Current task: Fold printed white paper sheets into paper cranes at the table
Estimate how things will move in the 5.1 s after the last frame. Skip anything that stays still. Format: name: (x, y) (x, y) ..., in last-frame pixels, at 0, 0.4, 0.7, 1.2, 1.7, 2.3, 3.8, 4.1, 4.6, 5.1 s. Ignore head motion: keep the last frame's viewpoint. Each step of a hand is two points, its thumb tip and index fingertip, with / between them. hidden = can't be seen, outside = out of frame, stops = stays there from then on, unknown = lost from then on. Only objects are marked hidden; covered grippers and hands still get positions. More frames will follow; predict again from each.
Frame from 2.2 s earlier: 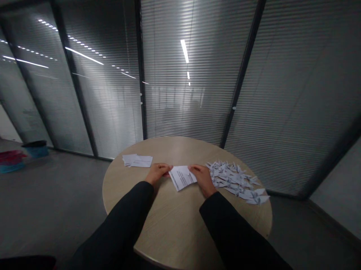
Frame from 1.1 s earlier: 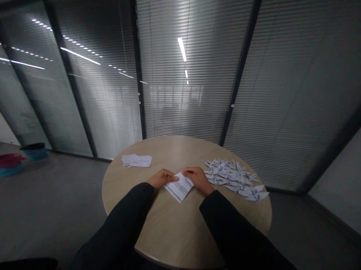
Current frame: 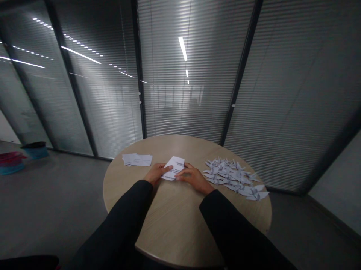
partly folded printed white paper: (174, 168) (176, 170) (177, 169) (176, 171) (177, 174) (181, 168) (183, 173) stops
left hand: (174, 168)/(175, 170) (178, 173)/(178, 174) (178, 173)/(179, 173) (179, 177)/(180, 176) (181, 178)/(180, 181) (175, 169)/(172, 164) (172, 169)/(169, 167) (174, 170)/(171, 161) (176, 170)/(171, 162) (172, 164)/(171, 161)
right hand: (176, 178)/(176, 176) (180, 171)/(181, 172) (180, 170)/(182, 172) (179, 172)/(182, 175) (178, 175)/(182, 161) (181, 169)/(183, 166) (184, 175)/(184, 174) (182, 174)/(182, 172) (180, 176)/(182, 172) (181, 174)/(183, 168)

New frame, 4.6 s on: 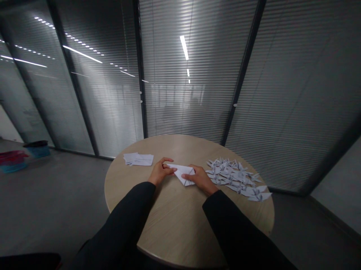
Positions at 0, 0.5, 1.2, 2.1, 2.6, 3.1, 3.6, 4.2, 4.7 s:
left hand: (178, 170)/(173, 162) (173, 164)/(173, 161) (171, 161)/(172, 163) (177, 164)/(175, 167) (169, 157)/(168, 168) (170, 158)/(171, 163) (169, 157)/(169, 164) (179, 165)/(177, 169) (180, 169)/(179, 169)

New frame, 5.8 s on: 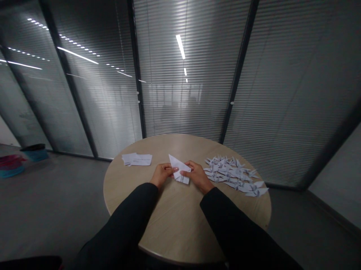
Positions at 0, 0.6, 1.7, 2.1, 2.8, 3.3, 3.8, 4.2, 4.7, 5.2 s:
partly folded printed white paper: (180, 170) (182, 166) (182, 163) (180, 161) (180, 161) (178, 166) (180, 170) (180, 176) (176, 174) (175, 175)
left hand: (180, 169)/(178, 170) (180, 168)/(177, 172) (180, 168)/(176, 176) (178, 165)/(175, 173) (178, 170)/(172, 153) (179, 170)/(173, 155) (176, 168)/(177, 163) (179, 169)/(178, 169) (170, 161)/(171, 163) (168, 158)/(171, 161)
right hand: (180, 172)/(183, 168) (181, 169)/(184, 165) (182, 166)/(184, 163) (182, 172)/(183, 163) (182, 169)/(182, 168) (182, 166)/(178, 170) (187, 164)/(184, 162) (186, 166)/(184, 159) (184, 167)/(179, 166) (184, 170)/(176, 171)

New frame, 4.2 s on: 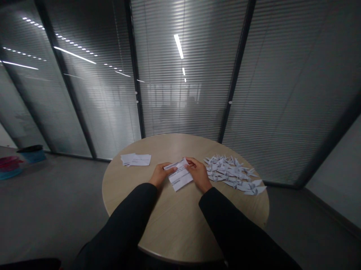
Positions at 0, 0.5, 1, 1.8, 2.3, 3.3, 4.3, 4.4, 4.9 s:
left hand: (178, 169)/(177, 168) (169, 161)/(170, 163) (167, 158)/(170, 161) (177, 167)/(172, 162) (176, 165)/(173, 163) (171, 161)/(174, 161) (171, 160)/(170, 164) (170, 160)/(169, 165) (174, 162)/(172, 166)
right hand: (185, 165)/(183, 159) (183, 167)/(178, 165) (183, 170)/(175, 171) (177, 170)/(180, 170) (178, 172)/(179, 173) (178, 171)/(181, 171) (177, 173)/(180, 173) stops

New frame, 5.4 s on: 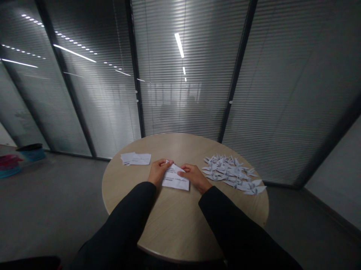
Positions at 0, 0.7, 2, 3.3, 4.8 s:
partly folded printed white paper: (175, 177) (175, 177) (175, 181) (171, 178) (185, 179)
right hand: (176, 173)/(178, 172) (177, 173)/(179, 172) (176, 177)/(179, 177) (179, 173)/(180, 177) (185, 165)/(182, 162)

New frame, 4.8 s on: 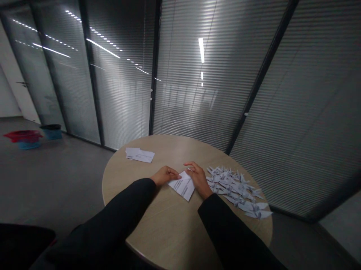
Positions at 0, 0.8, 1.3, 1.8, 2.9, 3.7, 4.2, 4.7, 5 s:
partly folded printed white paper: (184, 185) (178, 189) (186, 182) (185, 184) (175, 173) (178, 175) (179, 174) (181, 177) (184, 174)
left hand: (183, 179)/(181, 181) (180, 177)/(179, 182) (180, 176)/(177, 182) (176, 175)/(175, 181) (177, 173)/(177, 177) (182, 180)/(183, 181) (181, 178)/(182, 181) (184, 180)/(183, 185) (183, 185)/(182, 184)
right hand: (186, 170)/(184, 166) (180, 174)/(180, 178) (189, 167)/(188, 171) (189, 168)/(188, 172) (179, 179)/(179, 180) (182, 176)/(186, 173) (181, 176)/(186, 164) (181, 176)/(184, 164) (183, 173)/(186, 165)

